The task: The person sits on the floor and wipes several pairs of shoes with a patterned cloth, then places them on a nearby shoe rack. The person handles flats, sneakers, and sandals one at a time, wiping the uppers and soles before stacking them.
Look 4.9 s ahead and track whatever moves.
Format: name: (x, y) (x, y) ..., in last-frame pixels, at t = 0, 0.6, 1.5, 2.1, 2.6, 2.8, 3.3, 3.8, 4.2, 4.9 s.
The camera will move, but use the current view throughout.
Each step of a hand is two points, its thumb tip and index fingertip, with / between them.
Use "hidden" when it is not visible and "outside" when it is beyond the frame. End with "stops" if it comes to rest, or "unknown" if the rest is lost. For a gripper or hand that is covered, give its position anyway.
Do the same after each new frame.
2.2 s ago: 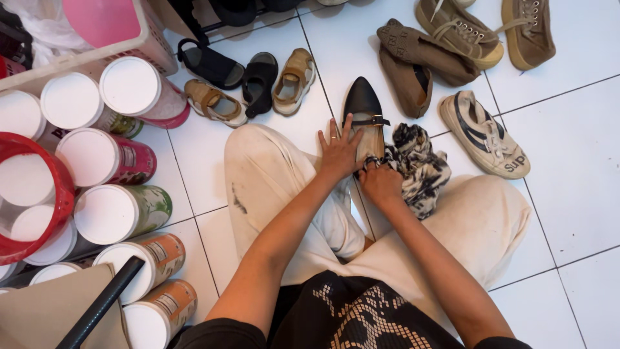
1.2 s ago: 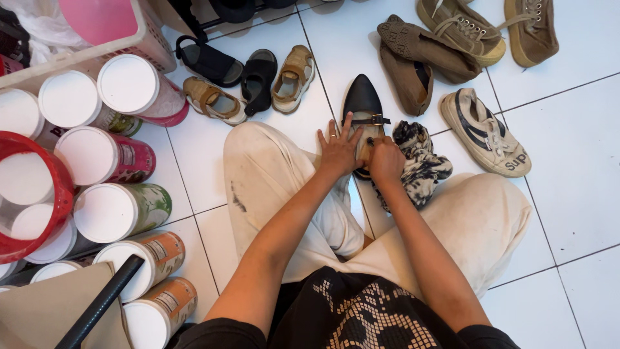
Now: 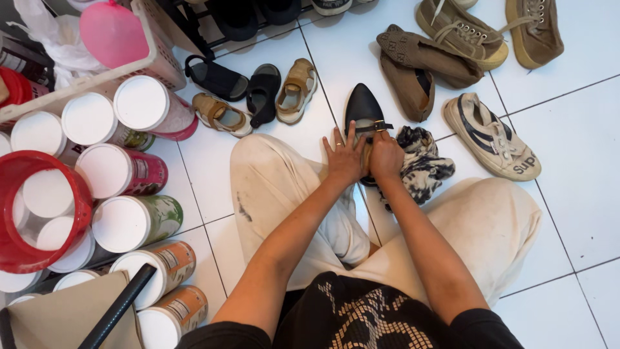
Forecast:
left hand: (366, 172)/(364, 135) (366, 168)/(363, 133) (375, 175)/(365, 135) (375, 174)/(365, 134) (372, 164)/(367, 134) (371, 167)/(364, 137) (361, 155)/(364, 133) stops
right hand: (377, 144)/(375, 141) (376, 138)/(376, 133) (381, 139)/(381, 134) (381, 159)/(379, 154) (375, 138)/(376, 136) (374, 144)/(374, 140) (372, 158)/(371, 157) (375, 149)/(373, 149) (375, 154)/(371, 154) (376, 161)/(374, 160)

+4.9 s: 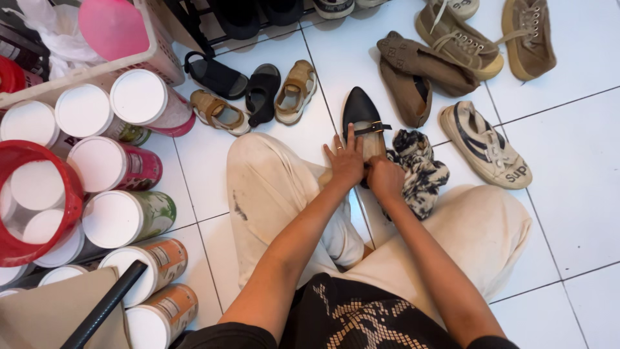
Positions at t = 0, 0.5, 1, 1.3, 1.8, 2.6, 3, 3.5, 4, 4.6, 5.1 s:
black pointed flat shoe: (366, 137) (360, 133) (364, 138) (361, 152) (362, 153) (363, 145) (362, 143) (357, 145) (358, 161) stops
black and cream patterned cloth: (418, 172) (414, 170) (412, 183) (417, 194) (420, 196) (424, 188) (424, 188) (424, 188) (415, 190) (413, 184) (424, 180)
left hand: (358, 163)/(357, 137) (356, 160)/(355, 136) (371, 178)/(356, 138) (384, 187)/(356, 160) (378, 196)/(372, 144) (384, 179)/(371, 141) (369, 149)/(366, 137) (354, 153)/(357, 117) (360, 165)/(340, 145) (359, 151)/(369, 145) (373, 164)/(369, 142)
right hand: (371, 167)/(368, 166) (370, 138)/(368, 135) (390, 168)/(388, 161) (435, 180)/(427, 170) (437, 178)/(430, 169) (388, 194)/(388, 177) (386, 203)/(387, 176) (383, 200)/(381, 173) (420, 171)/(430, 164) (419, 165)/(416, 159) (395, 144)/(403, 141)

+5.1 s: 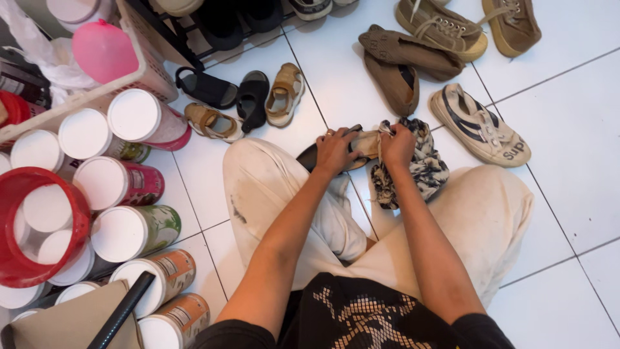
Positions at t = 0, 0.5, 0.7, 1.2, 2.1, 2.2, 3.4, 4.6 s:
black pointed flat shoe: (344, 151) (343, 146) (342, 146) (341, 147) (342, 135) (347, 145) (350, 150) (343, 143)
black and cream patterned cloth: (415, 166) (413, 159) (412, 157) (413, 157) (413, 166) (415, 169) (412, 157) (408, 148)
left hand: (362, 154)/(357, 133) (355, 150)/(353, 131) (354, 151)/(352, 133) (352, 152)/(352, 130) (357, 133)/(331, 120) (361, 146)/(335, 131) (365, 181)/(347, 138) (363, 177)/(346, 138)
right hand: (384, 133)/(391, 128) (371, 134)/(372, 136) (365, 134)/(366, 132) (360, 137)/(363, 133) (441, 128)/(441, 127) (439, 130)/(442, 132) (356, 135)/(360, 128) (360, 107)/(359, 104)

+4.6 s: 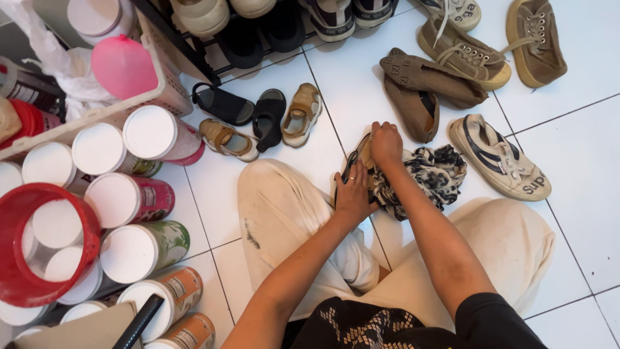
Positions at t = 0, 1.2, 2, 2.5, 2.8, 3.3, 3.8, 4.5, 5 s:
black pointed flat shoe: (359, 170) (366, 183) (366, 186) (363, 185) (365, 184) (368, 188) stops
black and cream patterned cloth: (426, 179) (418, 194) (433, 190) stops
left hand: (378, 206)/(363, 166) (385, 208)/(368, 174) (361, 168)/(357, 161) (363, 165)/(357, 158) (363, 165)/(359, 158) (364, 170)/(361, 159) stops
right hand: (377, 134)/(377, 131) (389, 149)/(397, 135) (368, 169)/(365, 163) (366, 161)/(369, 149) (376, 142)/(374, 135) (370, 166)/(368, 157) (377, 149)/(377, 141) (371, 169)/(370, 158) (376, 149)/(378, 145)

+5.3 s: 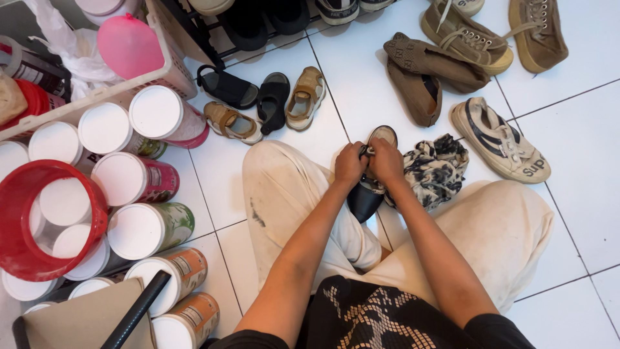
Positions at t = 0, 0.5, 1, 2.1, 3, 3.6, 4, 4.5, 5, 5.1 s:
black pointed flat shoe: (369, 177) (367, 179) (372, 177) (378, 191) stops
black and cream patterned cloth: (433, 171) (429, 173) (421, 183) (434, 200) (441, 196) (434, 191) (437, 187) (436, 206) (437, 202) (435, 198)
left hand: (364, 157)/(363, 148) (362, 159)/(360, 149) (364, 162)/(358, 154) (414, 170)/(416, 167) (433, 181)/(432, 189) (407, 157)/(407, 173) (401, 156)/(406, 160) (447, 186)/(449, 190) (424, 201)/(434, 176) (429, 192)/(428, 173)
right hand: (373, 156)/(371, 147) (374, 137)/(382, 131) (444, 146)/(441, 144) (442, 163)/(428, 163) (468, 175)/(461, 165) (434, 184)/(437, 182) (422, 190)/(426, 190) (454, 172)/(435, 172) (476, 174)/(467, 179) (475, 171)/(471, 179)

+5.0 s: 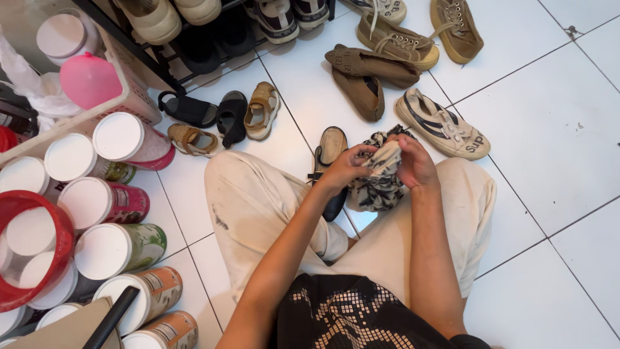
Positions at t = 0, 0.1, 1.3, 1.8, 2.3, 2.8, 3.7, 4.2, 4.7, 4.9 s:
black and cream patterned cloth: (379, 172) (378, 169) (380, 157) (382, 156) (384, 157) (379, 161) (382, 156) stops
left hand: (370, 174)/(377, 151) (375, 167)/(373, 150) (332, 164)/(322, 131) (334, 163)/(321, 133) stops
right hand: (403, 138)/(398, 144) (403, 136)/(402, 144) (334, 136)/(335, 134) (336, 136)/(339, 135) (335, 145)/(337, 144) (336, 150)/(335, 149) (333, 143)/(336, 143) (338, 154)/(336, 155) (327, 142)/(326, 138) (327, 148)/(326, 145)

